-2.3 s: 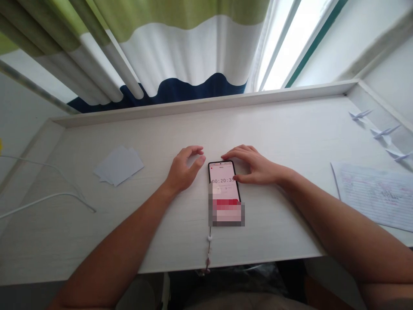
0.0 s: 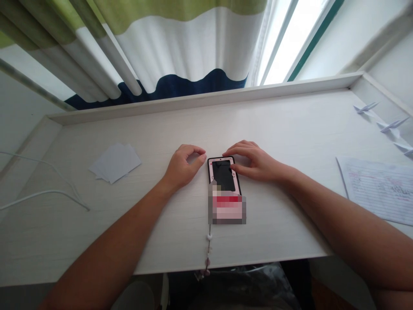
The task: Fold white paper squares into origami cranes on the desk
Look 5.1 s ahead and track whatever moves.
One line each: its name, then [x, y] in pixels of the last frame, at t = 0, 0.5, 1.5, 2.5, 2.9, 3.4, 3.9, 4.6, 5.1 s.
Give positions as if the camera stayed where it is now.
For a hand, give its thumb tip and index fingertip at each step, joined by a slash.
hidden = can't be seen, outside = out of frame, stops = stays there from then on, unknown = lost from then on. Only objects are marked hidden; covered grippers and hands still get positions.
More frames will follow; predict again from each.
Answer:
left hand: [204, 156]/[205, 155] [204, 156]/[206, 151] [208, 160]/[211, 158] [208, 160]/[211, 158] [208, 160]/[211, 159] [208, 160]/[210, 161] [210, 163]/[214, 165] [209, 162]/[213, 165] [207, 161]/[209, 151]

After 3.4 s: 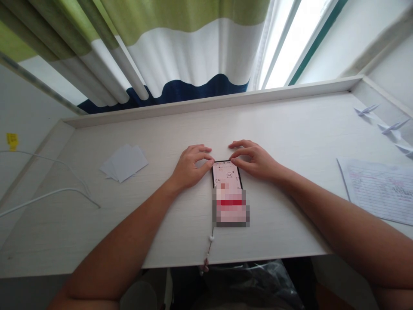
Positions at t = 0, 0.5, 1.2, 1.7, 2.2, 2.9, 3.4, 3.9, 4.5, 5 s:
left hand: [212, 161]/[214, 162] [213, 163]/[218, 166] [213, 163]/[217, 166] [211, 161]/[213, 152] [211, 161]/[219, 164] [212, 163]/[220, 167] [212, 161]/[219, 164] [211, 161]/[219, 164] [210, 161]/[218, 164] [213, 164]/[220, 167]
right hand: [231, 160]/[229, 163] [231, 160]/[229, 163] [231, 161]/[229, 163] [231, 162]/[229, 164] [231, 161]/[230, 163] [232, 160]/[231, 163] [231, 181]/[220, 159] [232, 170]/[221, 154] [229, 164]/[223, 155] [231, 159]/[226, 155]

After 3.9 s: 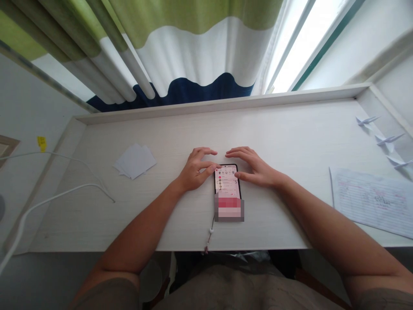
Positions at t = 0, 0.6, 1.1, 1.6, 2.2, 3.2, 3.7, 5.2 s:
white paper square: [139, 160] [139, 160] [139, 160] [139, 160] [139, 160] [139, 160] [139, 160] [182, 156]
left hand: [214, 166]/[221, 168] [213, 165]/[220, 167] [215, 168]/[222, 170] [209, 162]/[217, 164] [200, 158]/[205, 155] [167, 185]/[169, 177] [169, 189]/[168, 179] [156, 179]/[154, 171]
right hand: [232, 175]/[223, 159] [230, 169]/[225, 160] [232, 165]/[228, 160] [236, 157]/[232, 156] [256, 145]/[251, 141] [238, 174]/[234, 167] [236, 186]/[226, 178] [184, 169]/[177, 159]

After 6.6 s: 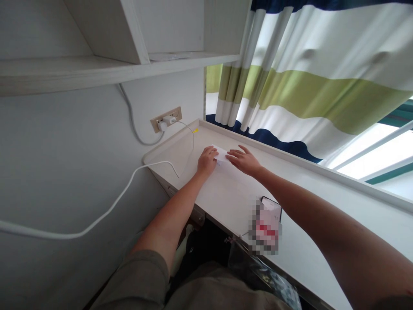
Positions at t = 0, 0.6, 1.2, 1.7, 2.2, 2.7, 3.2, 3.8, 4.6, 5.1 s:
white paper square: [223, 157] [268, 167] [300, 196] [305, 195] [301, 180] [294, 176] [296, 176] [302, 173] [298, 175] [298, 177]
left hand: [211, 158]/[219, 154] [243, 172]/[250, 162] [277, 185]/[271, 179] [306, 190]/[291, 186] [289, 175]/[284, 171] [283, 172]/[280, 170] [287, 171]/[281, 170] [293, 174]/[286, 176] [287, 174]/[282, 176] [289, 173]/[283, 174]
right hand: [230, 161]/[224, 158] [281, 171]/[273, 170] [308, 199]/[301, 203] [316, 191]/[313, 192] [310, 182]/[307, 185] [302, 182]/[299, 181] [308, 180]/[306, 180] [313, 179]/[313, 174] [304, 180]/[303, 182] [306, 181]/[304, 183]

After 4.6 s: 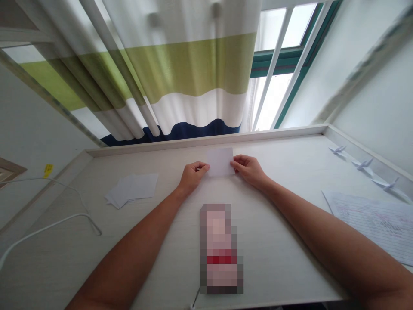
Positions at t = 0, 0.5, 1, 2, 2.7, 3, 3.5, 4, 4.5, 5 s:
white paper square: [220, 162] [220, 164] [221, 165] [222, 169] [222, 173] [221, 174] [221, 174] stops
left hand: [211, 166]/[210, 170] [211, 165]/[209, 167] [212, 166]/[210, 167] [210, 169]/[213, 168] [217, 171]/[216, 170] [219, 173]/[217, 169] [219, 176]/[216, 172] [219, 176]/[218, 171] [221, 177]/[216, 176] [221, 178]/[217, 176]
right hand: [228, 163]/[230, 164] [229, 164]/[231, 165] [228, 164]/[230, 165] [234, 163]/[232, 167] [226, 170]/[225, 169] [224, 172]/[224, 169] [224, 173]/[222, 171] [224, 176]/[222, 171] [222, 176]/[222, 174] [222, 172]/[221, 175]

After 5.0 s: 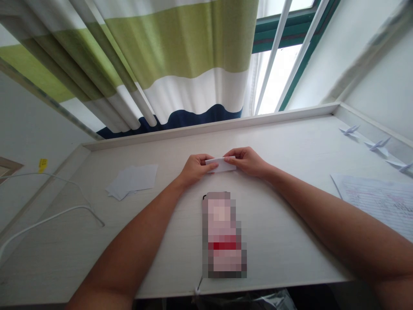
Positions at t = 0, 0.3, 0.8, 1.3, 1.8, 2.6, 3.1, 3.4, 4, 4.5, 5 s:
left hand: [222, 165]/[218, 164] [219, 166]/[218, 164] [218, 165]/[219, 158] [217, 165]/[220, 159] [217, 164]/[220, 159] [216, 162]/[220, 158] [221, 172]/[229, 173] [215, 169]/[224, 172] [216, 167]/[220, 163] [215, 166]/[214, 157] [218, 166]/[217, 160]
right hand: [223, 160]/[222, 163] [222, 162]/[222, 165] [223, 162]/[221, 162] [228, 162]/[222, 163] [227, 163]/[221, 164] [226, 164]/[221, 165] [226, 165]/[222, 165] [230, 165]/[223, 167] [227, 170]/[222, 173] [226, 169]/[222, 172] [225, 164]/[220, 166]

